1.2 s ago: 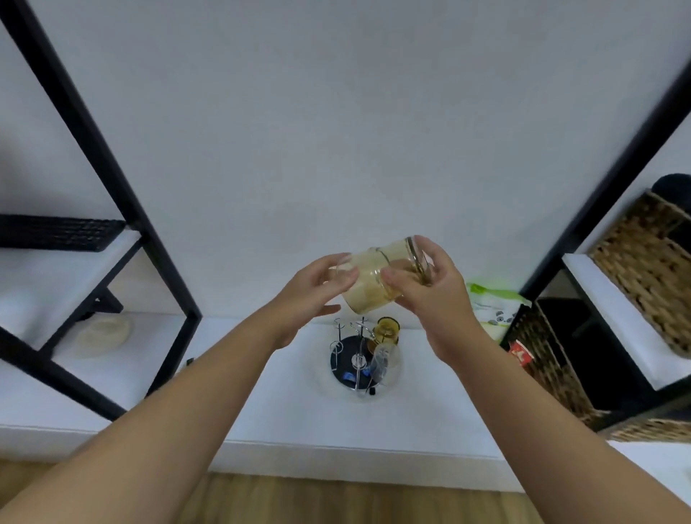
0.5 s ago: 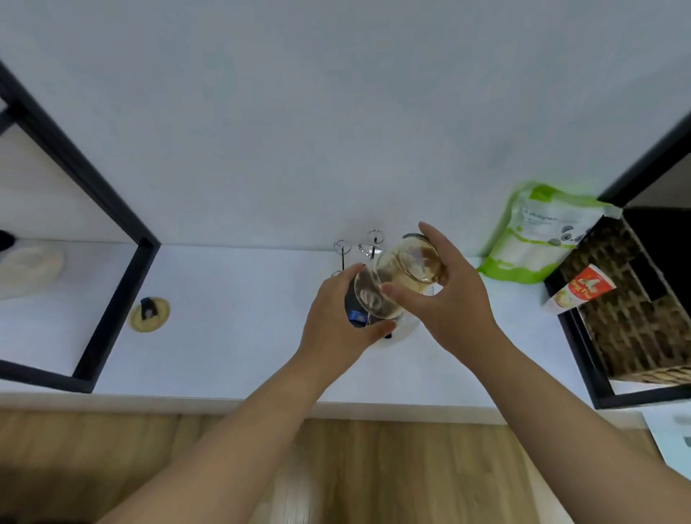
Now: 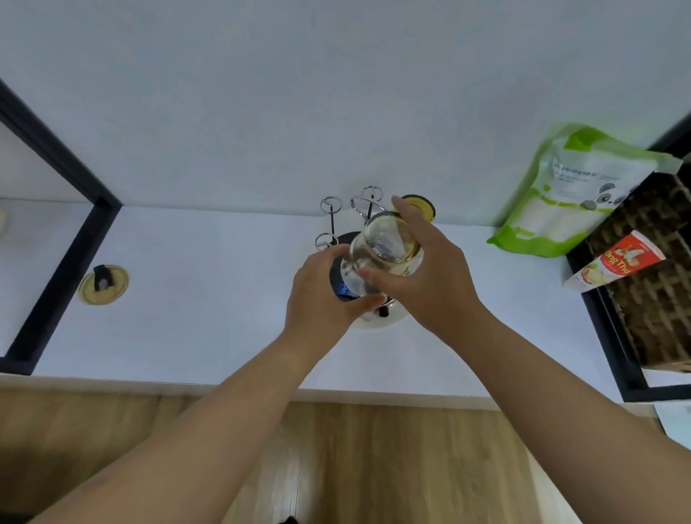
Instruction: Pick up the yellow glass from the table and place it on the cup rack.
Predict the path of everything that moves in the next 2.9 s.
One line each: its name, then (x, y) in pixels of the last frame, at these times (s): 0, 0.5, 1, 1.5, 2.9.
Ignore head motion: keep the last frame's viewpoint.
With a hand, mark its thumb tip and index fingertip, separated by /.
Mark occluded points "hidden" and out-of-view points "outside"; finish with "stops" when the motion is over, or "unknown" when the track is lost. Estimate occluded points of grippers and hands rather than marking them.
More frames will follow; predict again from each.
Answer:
pale yellow glass: (382, 254) (367, 265) (365, 277) (367, 282) (323, 254)
left hand: (386, 295)/(355, 251) (377, 300)/(347, 263) (375, 308)/(350, 274) (377, 312)/(352, 274) (342, 285)/(309, 210)
right hand: (364, 269)/(394, 198) (349, 281)/(375, 217) (351, 294)/(372, 242) (351, 297)/(375, 250) (363, 281)/(400, 227)

